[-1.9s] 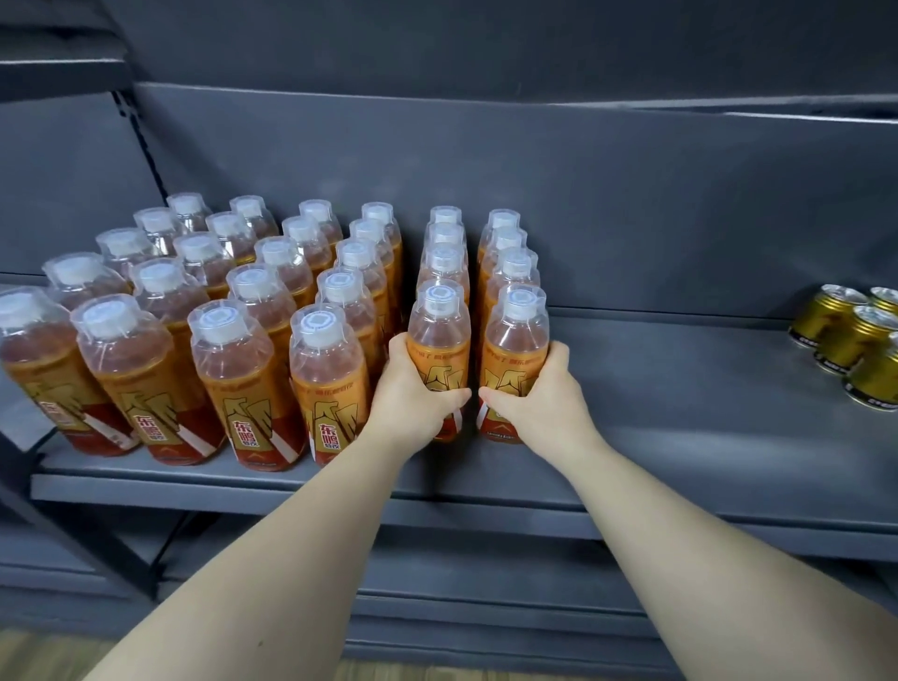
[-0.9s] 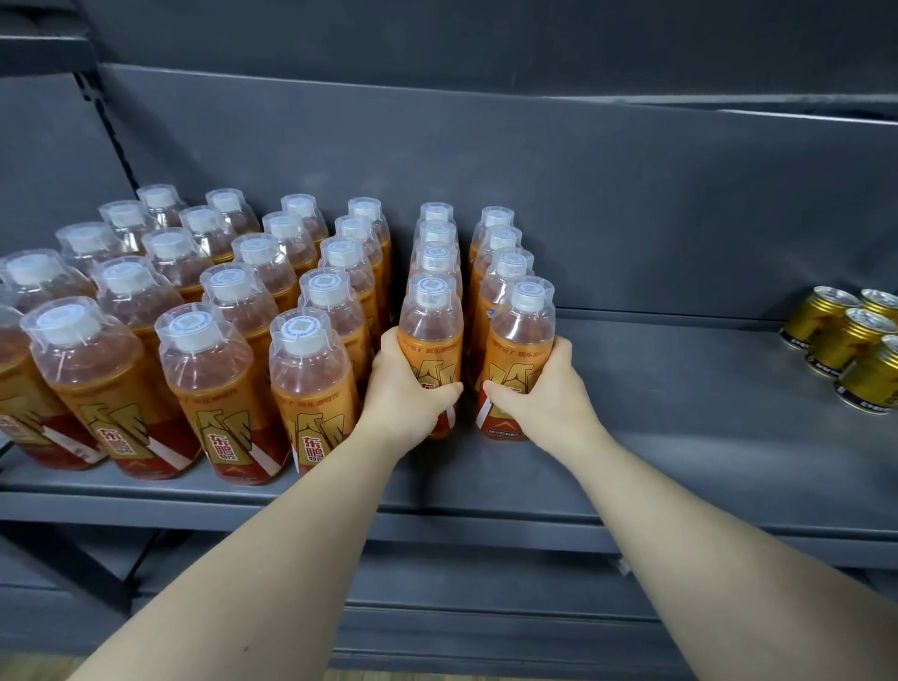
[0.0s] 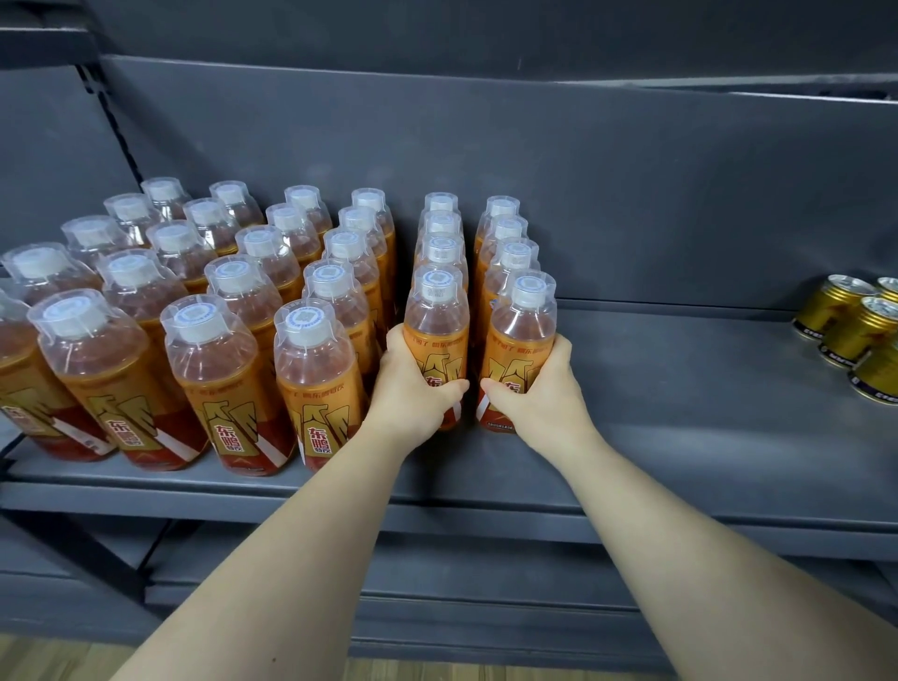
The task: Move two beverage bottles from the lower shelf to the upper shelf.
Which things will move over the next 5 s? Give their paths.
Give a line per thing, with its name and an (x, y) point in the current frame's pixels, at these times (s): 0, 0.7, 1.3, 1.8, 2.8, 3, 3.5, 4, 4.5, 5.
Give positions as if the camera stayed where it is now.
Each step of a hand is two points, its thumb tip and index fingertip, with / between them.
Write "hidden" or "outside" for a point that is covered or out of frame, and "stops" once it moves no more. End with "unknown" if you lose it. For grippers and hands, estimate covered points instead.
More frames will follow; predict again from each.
left hand: (466, 377)/(413, 321) (466, 378)/(410, 325) (466, 375)/(410, 324) (465, 378)/(408, 325) (476, 564)/(447, 488) (494, 620)/(463, 527) outside/(519, 612) (617, 677)/(578, 590) (577, 637)/(544, 571) (523, 574)/(504, 524)
right hand: (482, 378)/(536, 334) (484, 380)/(535, 331) (483, 373)/(535, 327) (481, 379)/(532, 331) (503, 556)/(535, 487) (507, 620)/(539, 535) outside/(612, 596) (657, 658)/(660, 576) (618, 624)/(625, 557) (539, 562)/(546, 520)

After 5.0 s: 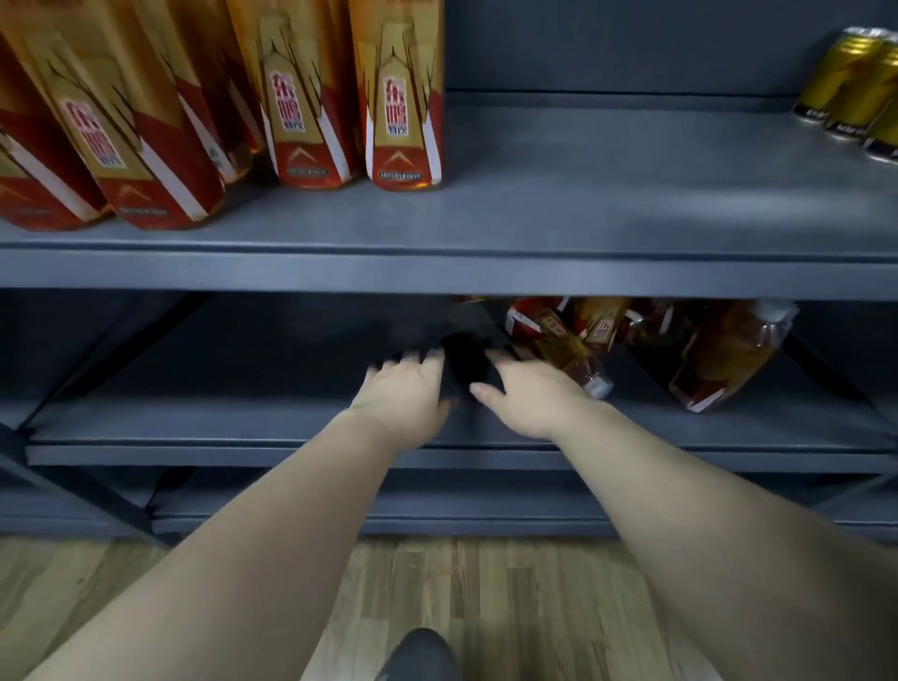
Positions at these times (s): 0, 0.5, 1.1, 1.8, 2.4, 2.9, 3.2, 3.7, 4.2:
amber drink bottle with clear cap: hidden (493, 299) (493, 299) (502, 286) (485, 298) (435, 298) (403, 302) (364, 308) (365, 302)
amber drink bottle with clear cap: (557, 347) (557, 347) (557, 347) (551, 353) (545, 352) (506, 339) (487, 325) (437, 317) (416, 305)
left hand: (453, 397)/(435, 351) (461, 360)/(451, 322) (480, 343)/(473, 301) (500, 301)/(505, 266) (492, 308)/(484, 261) (452, 301)/(419, 271) (425, 299)/(386, 278) (387, 299)/(342, 287) (387, 298)/(346, 281)
right hand: (472, 383)/(486, 349) (476, 350)/(487, 316) (505, 347)/(519, 314) (526, 345)/(535, 320) (522, 348)/(532, 317) (497, 348)/(463, 308) (478, 342)/(442, 315) (433, 346)/(411, 325) (429, 339)/(409, 327)

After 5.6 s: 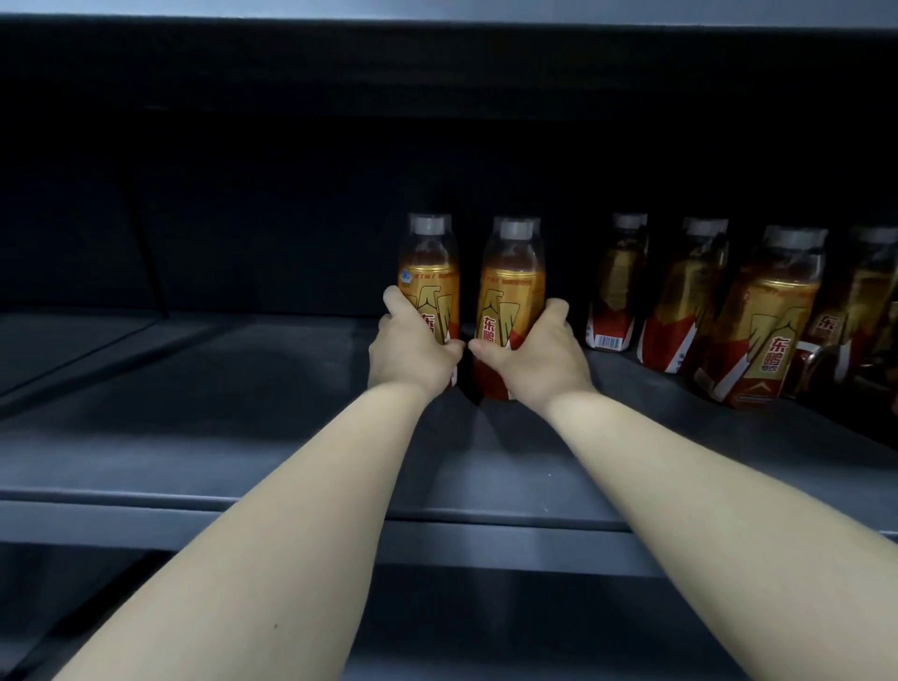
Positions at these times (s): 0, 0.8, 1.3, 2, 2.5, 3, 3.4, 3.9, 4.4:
amber drink bottle with clear cap: (428, 299) (427, 297) (441, 306) (496, 318) (502, 323) (525, 340) (626, 207) hidden hidden
amber drink bottle with clear cap: (509, 305) (510, 305) (556, 313) (600, 325) (605, 326) (655, 345) (856, 246) hidden hidden
left hand: (457, 336)/(400, 293) (461, 332)/(404, 297) (480, 333)/(419, 304) (532, 354)/(464, 307) (540, 359)/(475, 316) (583, 419)/(503, 340) (790, 410)/(566, 203) unknown
right hand: (470, 339)/(528, 309) (473, 332)/(525, 308) (518, 338)/(571, 311) (559, 355)/(611, 323) (561, 358)/(615, 321) (588, 415)/(650, 354) (758, 415)/(826, 297) unknown

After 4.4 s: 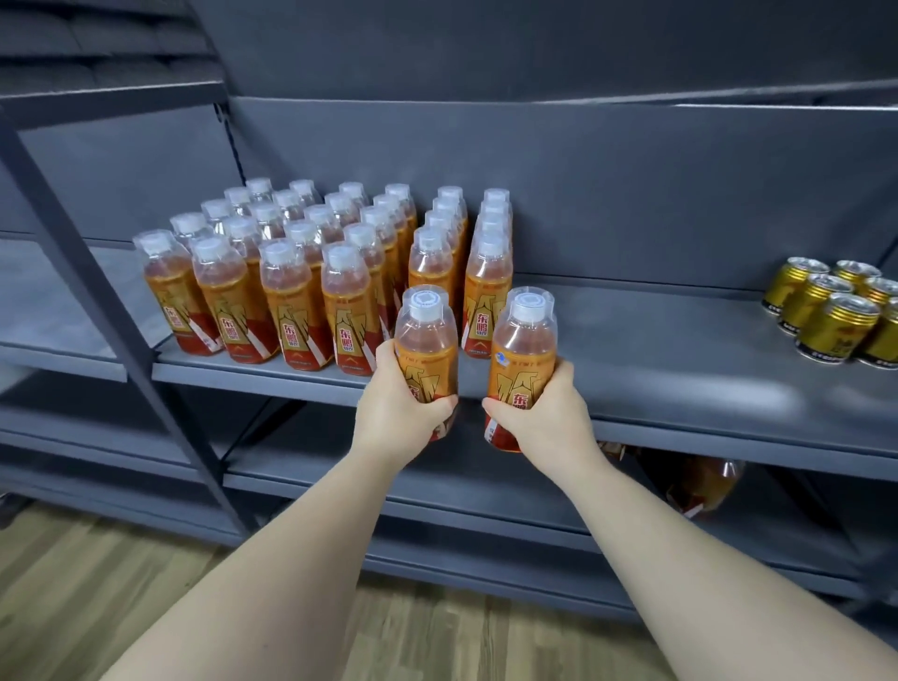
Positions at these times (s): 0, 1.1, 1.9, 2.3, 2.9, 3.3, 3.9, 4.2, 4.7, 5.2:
amber drink bottle with clear cap: (427, 361) (420, 314) stops
amber drink bottle with clear cap: (521, 368) (486, 322) stops
left hand: (457, 392)/(410, 339) (448, 337)/(401, 298) (448, 342)/(404, 304) (448, 342)/(404, 304) (450, 345)/(404, 305) (443, 362)/(409, 330) (583, 484)/(546, 449) (656, 532)/(615, 477) (644, 514)/(611, 464) (634, 493)/(608, 456)
right hand: (482, 397)/(533, 364) (453, 346)/(504, 318) (453, 346)/(503, 320) (453, 347)/(502, 323) (449, 348)/(502, 328) (477, 373)/(529, 343) (612, 486)/(626, 449) (687, 550)/(696, 495) (681, 534)/(692, 489) (663, 519)/(677, 485)

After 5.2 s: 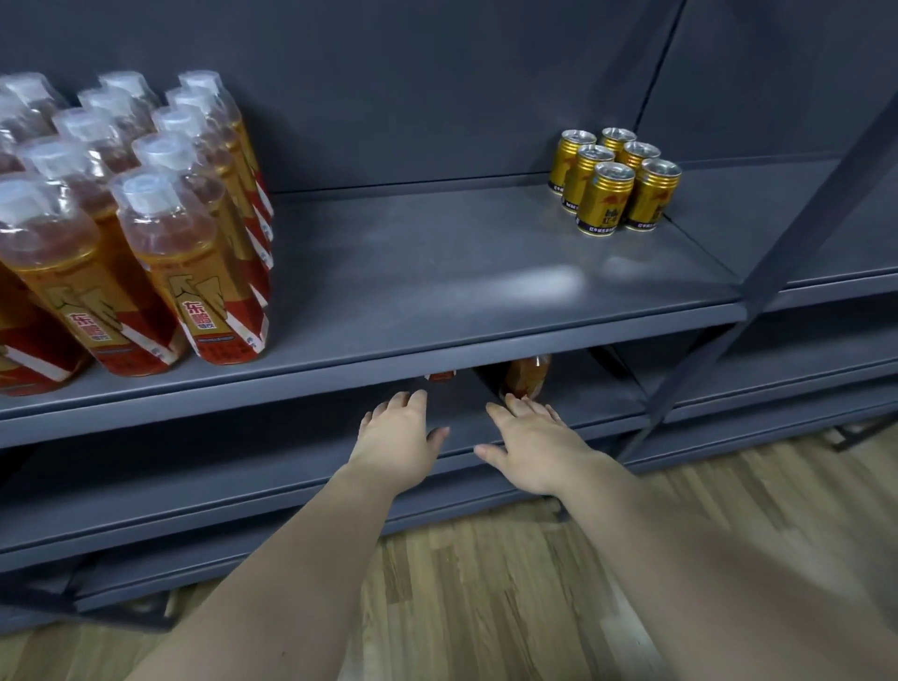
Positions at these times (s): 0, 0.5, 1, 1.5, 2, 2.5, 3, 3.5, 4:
amber drink bottle with clear cap: (441, 376) (441, 376) (441, 376) (442, 345) (439, 354) (410, 370) stops
amber drink bottle with clear cap: (526, 376) (526, 376) (526, 376) (528, 362) (524, 362) (468, 354) stops
left hand: (445, 423)/(419, 389) (474, 412)/(452, 382) (475, 402)/(456, 375) (461, 353)/(421, 334) (456, 362)/(423, 346) (427, 376)/(396, 363) stops
right hand: (476, 440)/(489, 396) (498, 419)/(511, 383) (523, 403)/(559, 381) (511, 377)/(537, 361) (506, 375)/(540, 355) (447, 368)/(483, 344) (445, 373)/(479, 347) stops

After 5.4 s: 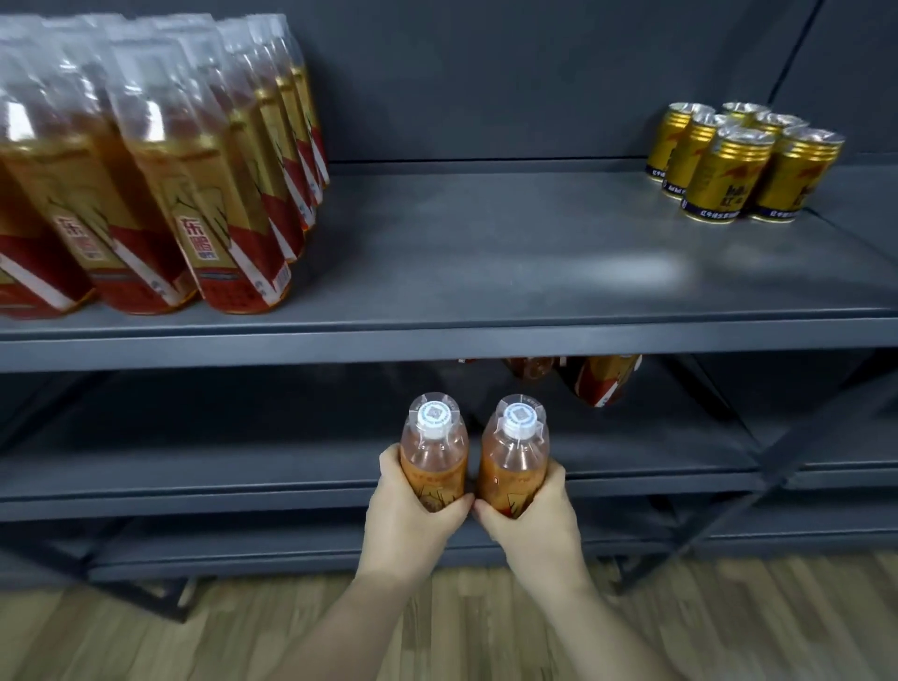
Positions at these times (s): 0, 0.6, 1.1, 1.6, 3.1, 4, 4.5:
amber drink bottle with clear cap: (434, 461) (380, 443) (359, 443) (335, 321) (358, 108) stops
amber drink bottle with clear cap: (512, 462) (490, 440) (507, 439) (519, 345) (467, 98) (436, 110) (429, 110)
left hand: (478, 500)/(421, 448) (434, 502)/(365, 429) (417, 504)/(340, 430) (410, 392)/(310, 314) (397, 132)/(338, 101) stops
right hand: (467, 501)/(525, 460) (435, 490)/(508, 440) (445, 497)/(527, 435) (448, 406)/(540, 346) (424, 132)/(482, 114) (400, 136)/(452, 122) (406, 144)/(447, 124)

